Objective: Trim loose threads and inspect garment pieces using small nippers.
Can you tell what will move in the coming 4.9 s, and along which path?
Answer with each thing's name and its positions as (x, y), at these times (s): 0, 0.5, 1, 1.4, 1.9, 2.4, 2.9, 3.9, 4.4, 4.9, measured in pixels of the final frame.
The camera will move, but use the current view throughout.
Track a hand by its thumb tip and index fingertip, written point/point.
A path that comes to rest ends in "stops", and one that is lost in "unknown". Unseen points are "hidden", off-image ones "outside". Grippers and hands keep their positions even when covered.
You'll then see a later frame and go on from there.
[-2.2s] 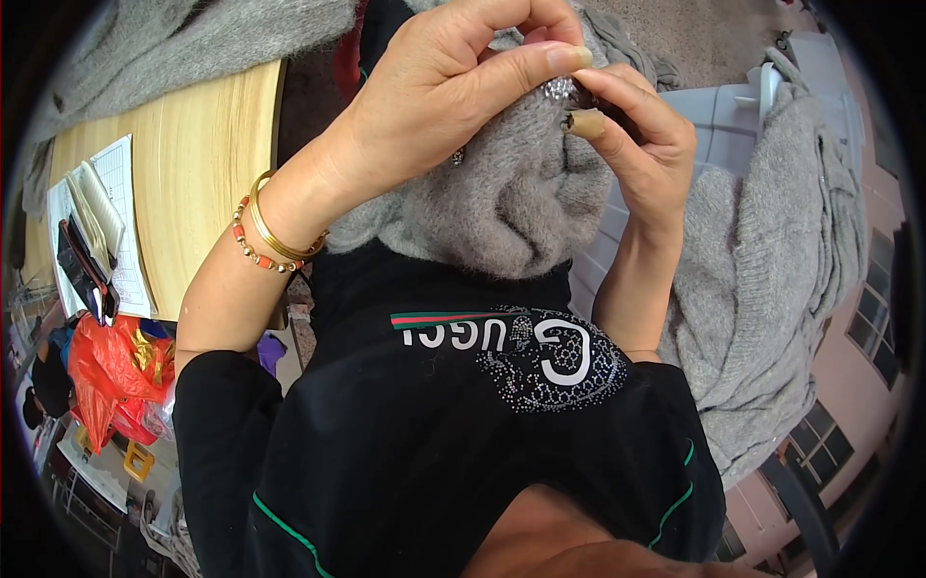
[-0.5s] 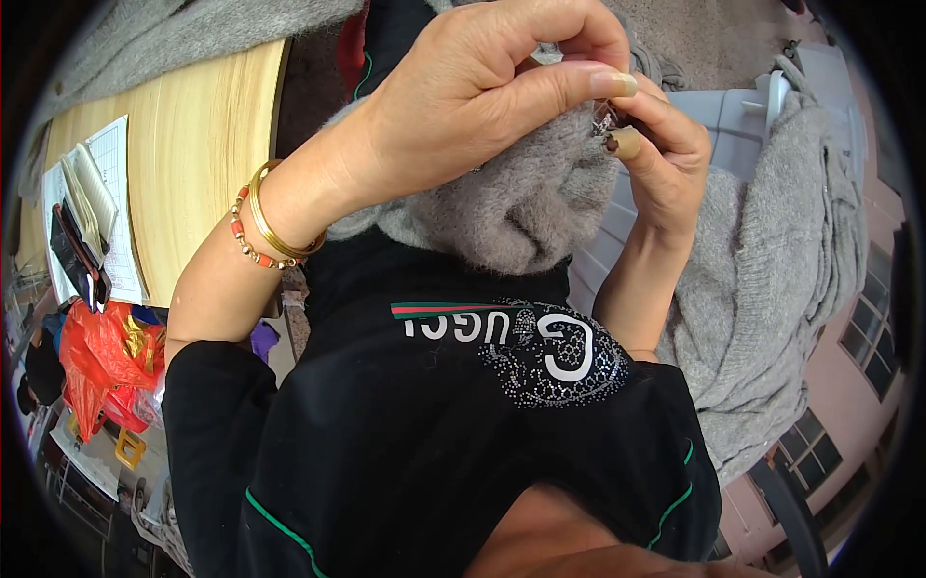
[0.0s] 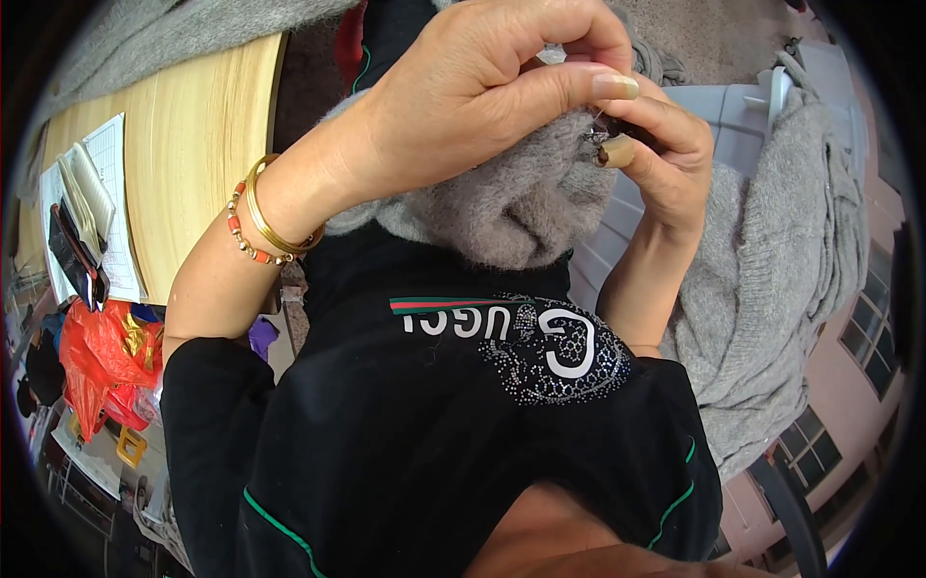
small black thread nippers: (628, 130) (623, 77) (675, 79) (674, 82) (649, 79) (640, 86) (628, 82) (571, 89) (573, 83) (594, 100)
grey knit cardigan with sparkly buttons: (514, 195) (495, 175) (527, 155) (527, 159) (537, 157) (536, 150) (542, 151) (526, 159) (528, 159) (530, 141)
right hand: (605, 156)/(591, 100) (604, 101)/(584, 56) (640, 61)/(639, 72) (639, 59)/(636, 69) (611, 61)/(601, 59) (611, 72)/(599, 78) (602, 63)/(593, 55) (570, 104)/(568, 61) (567, 94)/(579, 53) (591, 106)/(595, 70)

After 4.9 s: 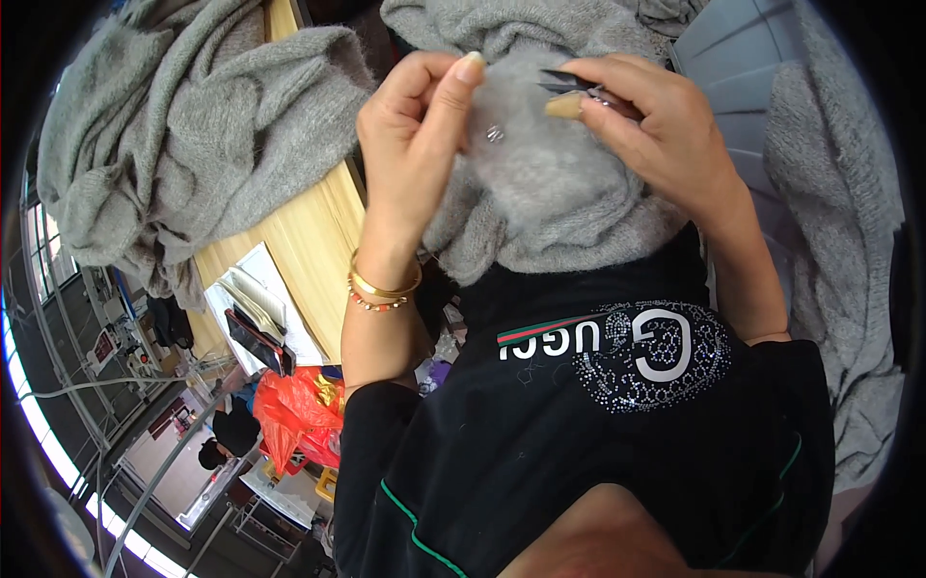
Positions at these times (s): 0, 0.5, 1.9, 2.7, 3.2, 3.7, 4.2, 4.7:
small black thread nippers: (590, 91) (684, 86) (680, 84) (738, 117) (877, 254) (892, 284) hidden hidden
grey knit cardigan with sparkly buttons: (550, 166) (576, 158) hidden hidden hidden hidden hidden hidden
grey knit cardigan with ribbed hem: (839, 188) (839, 188) (839, 188) (839, 188) hidden (868, 207) (856, 181) (856, 181)
left hand: (478, 68)/(477, 85) (571, 129)/(555, 101) unknown
right hand: (591, 98)/(572, 63) (662, 86)/(653, 56) (643, 71)/(639, 66) (728, 115)/(706, 103) (878, 255)/(844, 214) (891, 274)/(861, 221) unknown

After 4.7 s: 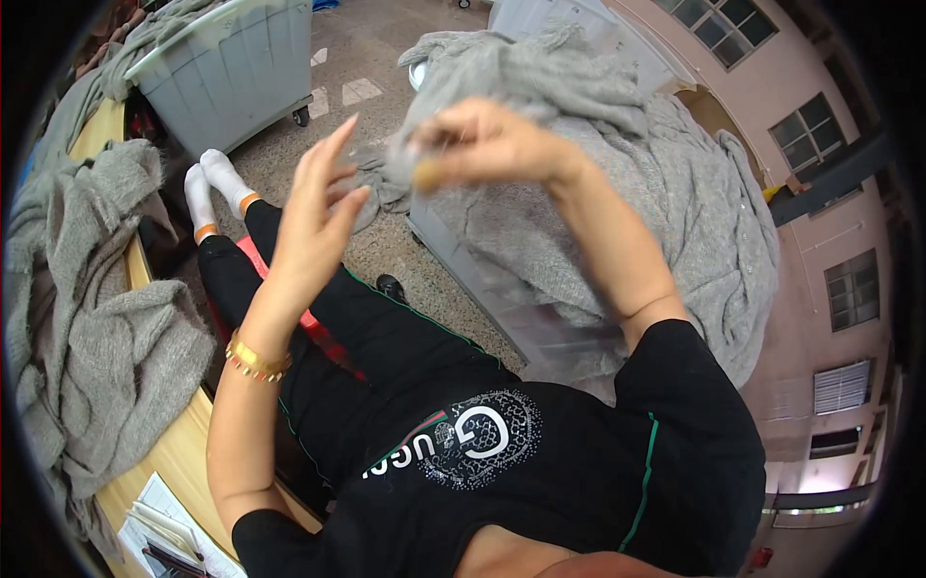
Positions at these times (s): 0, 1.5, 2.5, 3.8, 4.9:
small black thread nippers: (441, 144) (378, 246) (362, 374) (304, 275) (308, 277)
grey knit cardigan with sparkly buttons: (521, 84) (315, 325) (300, 324) (310, 341) (312, 350)
left hand: (367, 195)/(361, 134) (272, 350)/(248, 321) (229, 309)/(243, 296) (275, 328)/(263, 294) (271, 325)/(268, 318)
right hand: (432, 174)/(411, 167) (371, 281)/(356, 274) (372, 379)/(361, 387) (292, 292)/(280, 280) (306, 293)/(300, 306)

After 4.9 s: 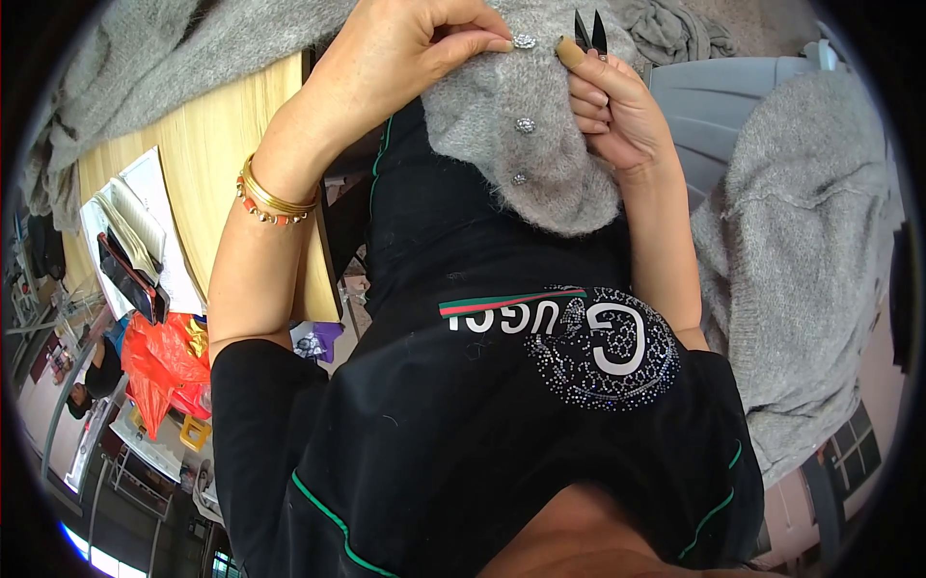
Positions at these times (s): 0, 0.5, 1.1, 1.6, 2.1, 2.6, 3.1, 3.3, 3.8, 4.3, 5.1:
small black thread nippers: (593, 40) (572, 42) (574, 72) (575, 62) (573, 69) (589, 62) (583, 80) (602, 124) (597, 110) (594, 94) (616, 78)
grey knit cardigan with sparkly buttons: (521, 123) (532, 128) (523, 126) (521, 128) (527, 133) (544, 135) (542, 133) (533, 137) (545, 130) stops
left hand: (497, 44)/(501, 32) (561, 38)/(554, 24) (525, 9)/(506, 14) (532, 10)/(515, 11) (535, 18)/(518, 18) (502, 90)/(512, 66) (520, 79)/(516, 65) (553, 86)/(545, 72) (561, 29)/(552, 43) (554, 26)/(545, 42) (511, 3)/(498, 0)
right hand: (573, 52)/(543, 53) (558, 51)/(537, 56) (553, 81)/(547, 42) (557, 73)/(546, 40) (558, 76)/(547, 47) (576, 67)/(573, 51) (581, 99)/(571, 64) (578, 147)/(573, 90) (582, 120)/(571, 67) (592, 102)/(579, 58) (590, 73)/(593, 49)

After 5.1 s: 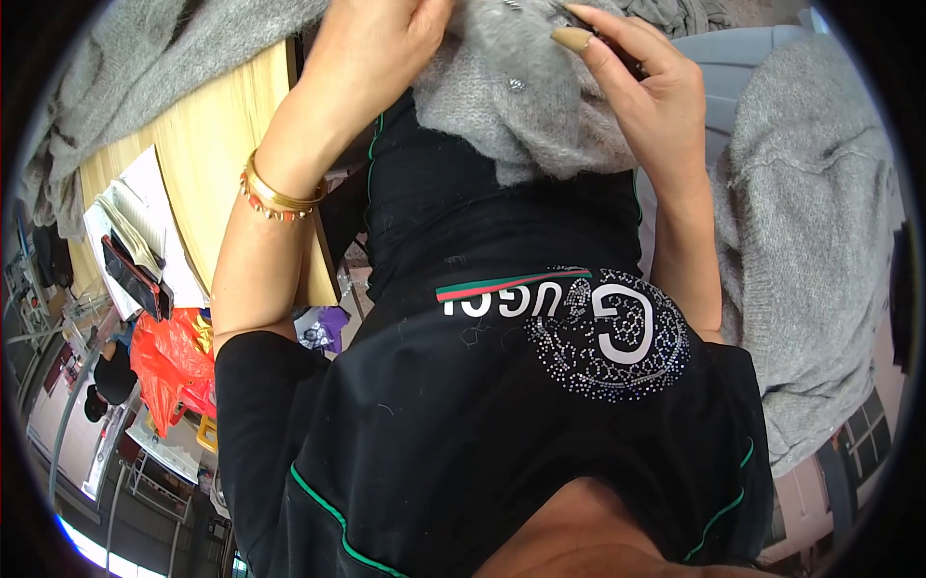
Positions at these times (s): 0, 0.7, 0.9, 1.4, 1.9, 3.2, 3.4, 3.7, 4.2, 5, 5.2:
small black thread nippers: (605, 40) (610, 61) (611, 68) (624, 89) (618, 99) (605, 65) (604, 67) (635, 73) outside outside outside
grey knit cardigan with sparkly buttons: (528, 94) (556, 107) (556, 107) (558, 102) (552, 96) (550, 89) (552, 91) (544, 79) (519, 85) (483, 78) (450, 73)
left hand: outside (523, 74)/(535, 46) (515, 73)/(519, 61) (561, 46)/(548, 45) (541, 23)/(549, 31) (530, 6)/(544, 4) (542, 4)/(554, 3) (500, 55)/(494, 23) (374, 104)/(356, 34) (187, 183)/(151, 149) (98, 293)/(67, 305)
right hand: (577, 37)/(579, 14) (603, 75)/(601, 42) (598, 79)/(593, 43) (609, 101)/(606, 57) (601, 116)/(592, 67) (599, 75)/(594, 31) (599, 75)/(595, 34) (621, 83)/(614, 44) (579, 2)/outside outside outside

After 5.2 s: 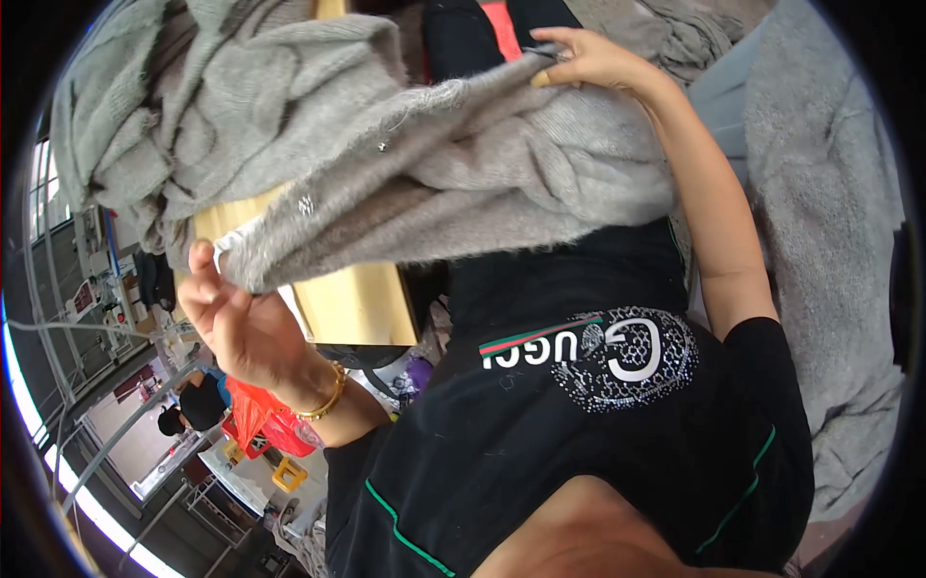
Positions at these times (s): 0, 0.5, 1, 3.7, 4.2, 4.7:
grey knit cardigan with sparkly buttons: (485, 166) (592, 84) outside hidden hidden hidden
grey knit cardigan with sparkly buttons: hidden hidden hidden (861, 412) (859, 405) (864, 459)
left hand: (238, 297)/(213, 297) (532, 153)/(443, 29) unknown

